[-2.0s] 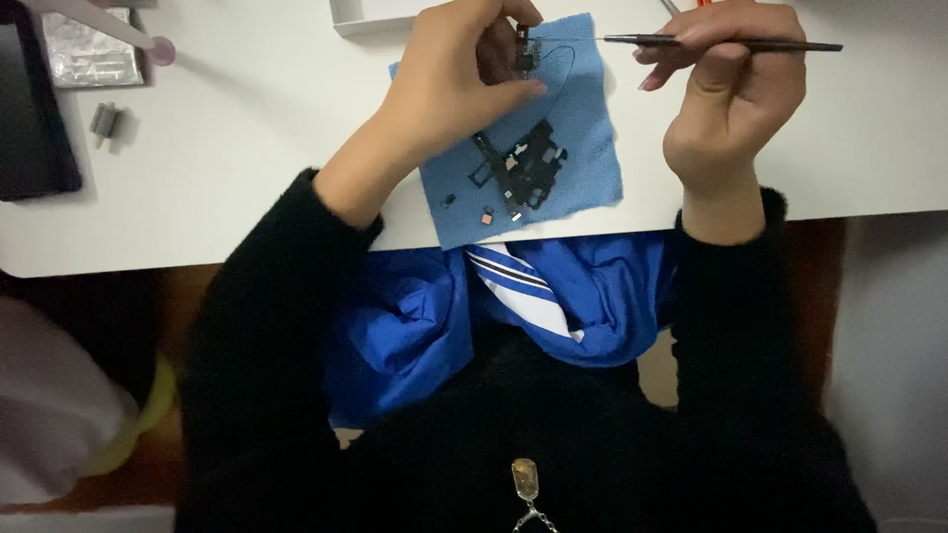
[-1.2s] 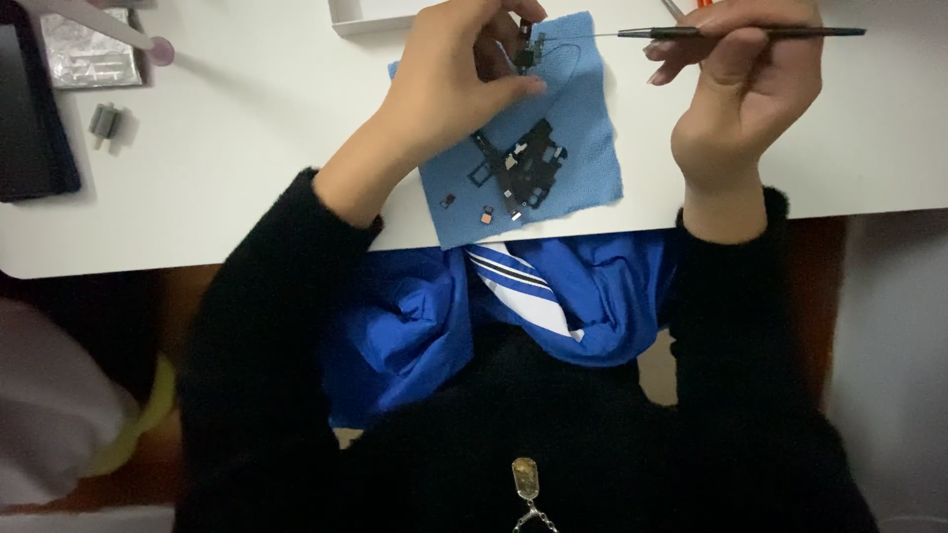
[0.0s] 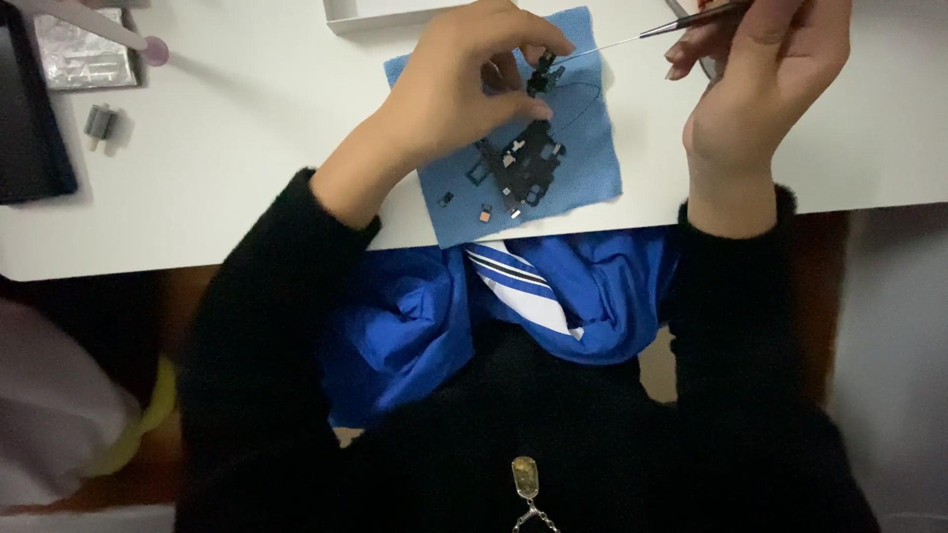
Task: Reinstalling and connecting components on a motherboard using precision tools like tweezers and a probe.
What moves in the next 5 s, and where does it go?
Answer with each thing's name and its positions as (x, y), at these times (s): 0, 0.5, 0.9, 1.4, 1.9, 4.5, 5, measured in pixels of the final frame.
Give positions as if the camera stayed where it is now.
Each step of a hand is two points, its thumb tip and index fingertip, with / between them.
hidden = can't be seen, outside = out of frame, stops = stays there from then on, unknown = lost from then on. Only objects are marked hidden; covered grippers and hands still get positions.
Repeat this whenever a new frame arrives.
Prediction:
dark-handled needle probe: (714, 13) (710, 9) (699, 8) (678, 10) (666, 18) outside outside
left hand: (547, 110)/(561, 56) (552, 113)/(560, 56) (564, 121)/(564, 58) (565, 129)/(567, 54) (565, 132)/(571, 55) unknown
right hand: outside outside outside outside/(689, 1) outside/(681, 3) outside outside

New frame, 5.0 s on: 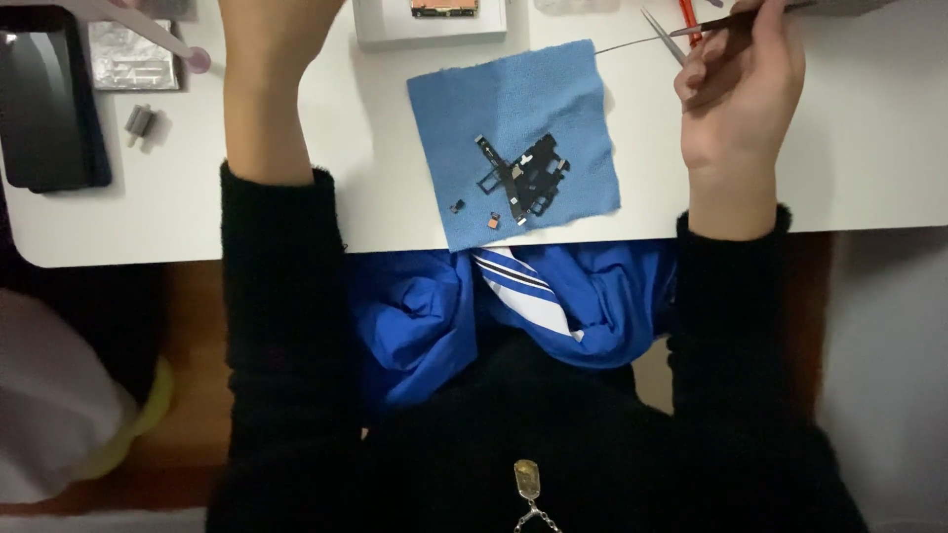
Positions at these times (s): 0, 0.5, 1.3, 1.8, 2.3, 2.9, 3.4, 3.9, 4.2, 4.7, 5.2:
dark-handled needle probe: (724, 22) (721, 23) (722, 24) (718, 25) (707, 42) (677, 54) (679, 39) (671, 51) (684, 53) (689, 51) (681, 57)
black and orange flex cable: (501, 176) (501, 176) (501, 176) (501, 176) (501, 176) (504, 171) (539, 99) (535, 101) (527, 98) (517, 89) (516, 90)
left hand: (409, 103)/(374, 75) (392, 118)/(359, 93) unknown
right hand: outside/(736, 21) (772, 3)/(730, 21) (773, 1)/(733, 21) outside/(726, 23) outside/(721, 36) (725, 5)/(687, 38) (706, 12)/(688, 25) (689, 26)/(678, 34) (703, 30)/(690, 37) (715, 31)/(698, 37) (697, 37)/(687, 40)

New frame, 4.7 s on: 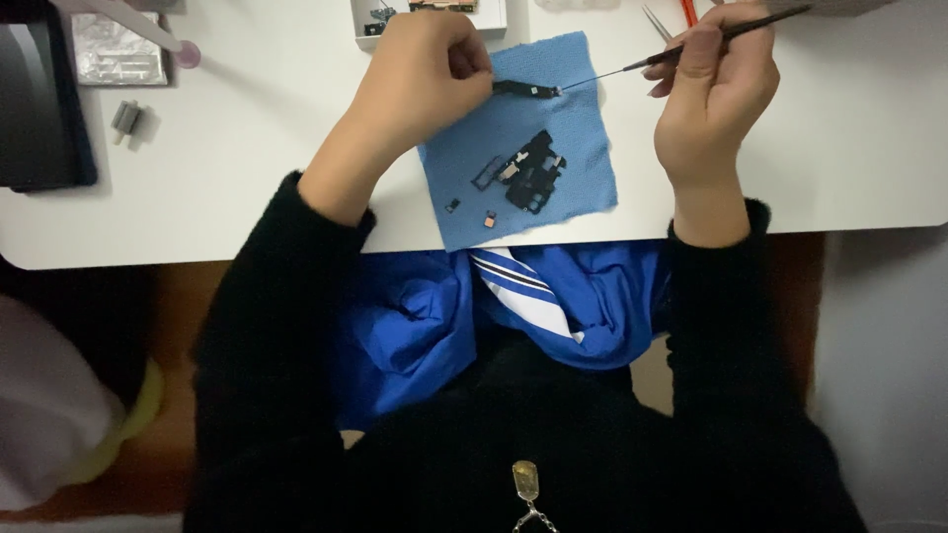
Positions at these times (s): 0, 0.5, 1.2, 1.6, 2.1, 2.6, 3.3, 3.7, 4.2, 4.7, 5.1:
dark-handled needle probe: (684, 49) (677, 54) (679, 54) (717, 41) (699, 44) (656, 58) (677, 48) (693, 44) (693, 44) (685, 46) (679, 48)
black and orange flex cable: (512, 87) (512, 88) (513, 85) (532, 65) (527, 74) (525, 74) (520, 75) stops
left hand: (481, 76)/(484, 79) (486, 77)/(489, 80) (487, 72)/(488, 77) (502, 50)/(500, 51) (505, 55)/(503, 25) (498, 51)/(496, 27) (486, 52)/(495, 33) (479, 51)/(493, 34) stops
right hand: (711, 28)/(694, 34) (693, 35)/(683, 37) (695, 33)/(682, 37) (759, 25)/(740, 20) (742, 38)/(726, 30) (667, 51)/(660, 43) (687, 30)/(683, 32) (715, 18)/(704, 20) (716, 18)/(707, 24) (712, 19)/(705, 29) (702, 23)/(696, 31)

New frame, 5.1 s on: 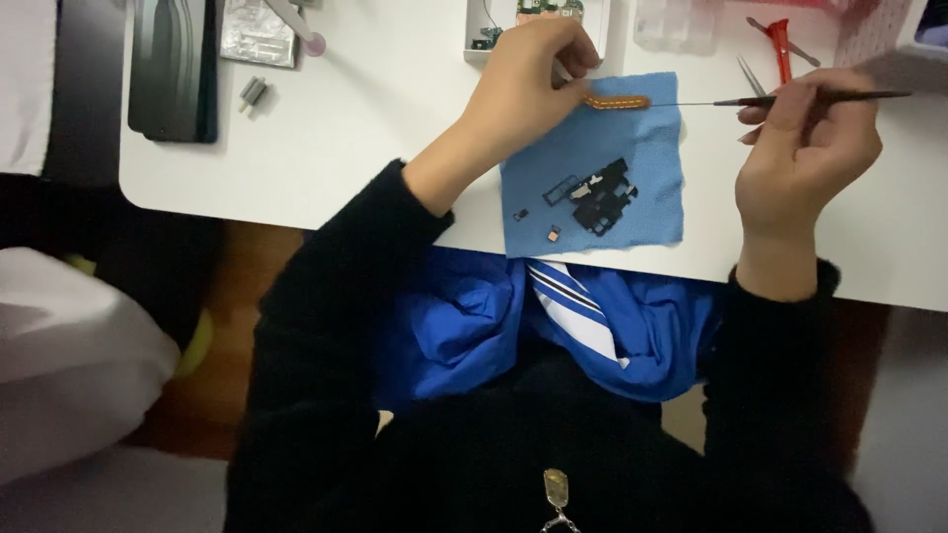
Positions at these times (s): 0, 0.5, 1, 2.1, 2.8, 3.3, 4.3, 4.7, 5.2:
dark-handled needle probe: (773, 101) (752, 105) (817, 21) (775, 16) (788, 20) (786, 16) (803, 9) (795, 10) (795, 8)
black and orange flex cable: (604, 102) (623, 101) outside outside stops
tiny black component: (520, 215) (520, 215) (520, 215) (520, 215) hidden hidden (652, 65) (649, 62) (659, 68)
left hand: (577, 76)/(590, 71) (617, 90)/(607, 67) outside outside (520, 223)/(525, 208) (526, 204)/(533, 203) (648, 63)/(661, 51) (647, 62)/(658, 52) (654, 71)/(665, 57)
right hand: (801, 80)/(792, 87) (747, 88)/(744, 90) (817, 5)/(793, 14) outside/(774, 8) outside/(773, 23) outside/(758, 28) outside/(757, 9) outside/(752, 14) outside/(729, 23)

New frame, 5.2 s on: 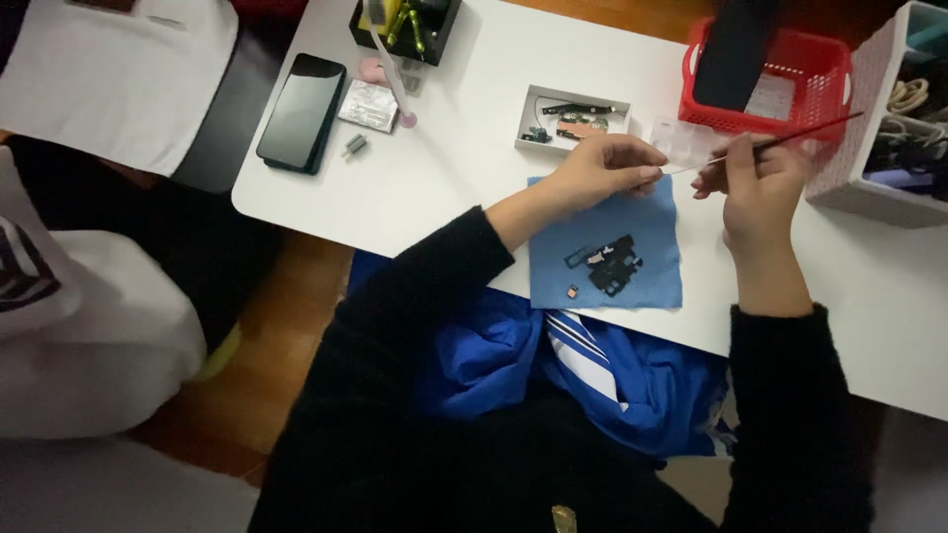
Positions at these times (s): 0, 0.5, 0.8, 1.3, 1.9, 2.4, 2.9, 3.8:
right hand: (738, 127)/(714, 150) (758, 124)/(728, 143) (749, 126)/(719, 146) (754, 122)/(726, 143) (752, 128)/(726, 145) (749, 129)/(724, 151) (739, 138)/(727, 154) (732, 139)/(716, 145)

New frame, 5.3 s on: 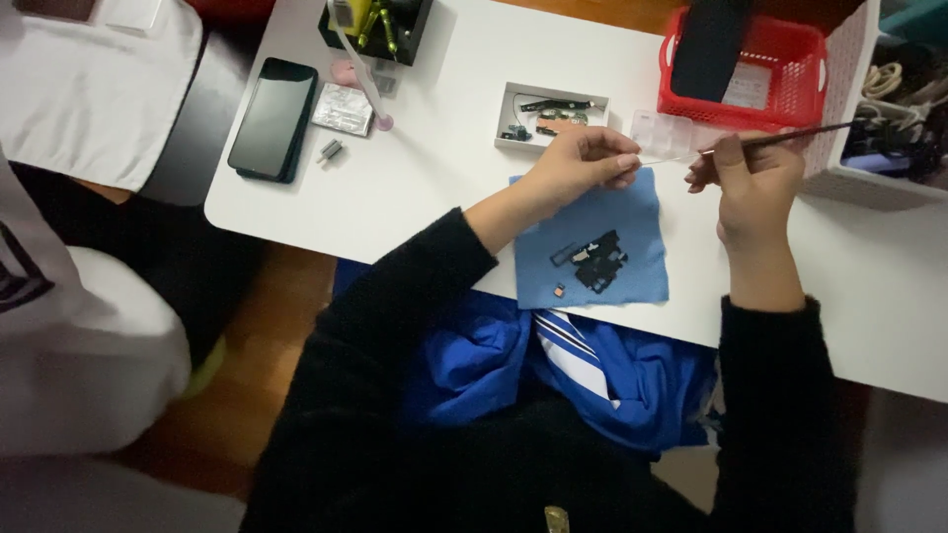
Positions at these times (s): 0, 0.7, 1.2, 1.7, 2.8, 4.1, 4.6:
dark-handled needle probe: (747, 144) (747, 144) (745, 142) (742, 142) (723, 146) (731, 145) (732, 144)
left hand: (634, 159)/(638, 155) (634, 157)/(642, 152) (630, 154)/(637, 152) (630, 159)/(643, 149) (632, 163)/(643, 156) (584, 127)/(593, 125) (591, 135)/(603, 126)
right hand: (722, 131)/(705, 151) (724, 126)/(704, 152) (719, 130)/(696, 148) (717, 129)/(697, 147) (690, 134)/(679, 156) (703, 131)/(685, 153) (699, 130)/(684, 156)

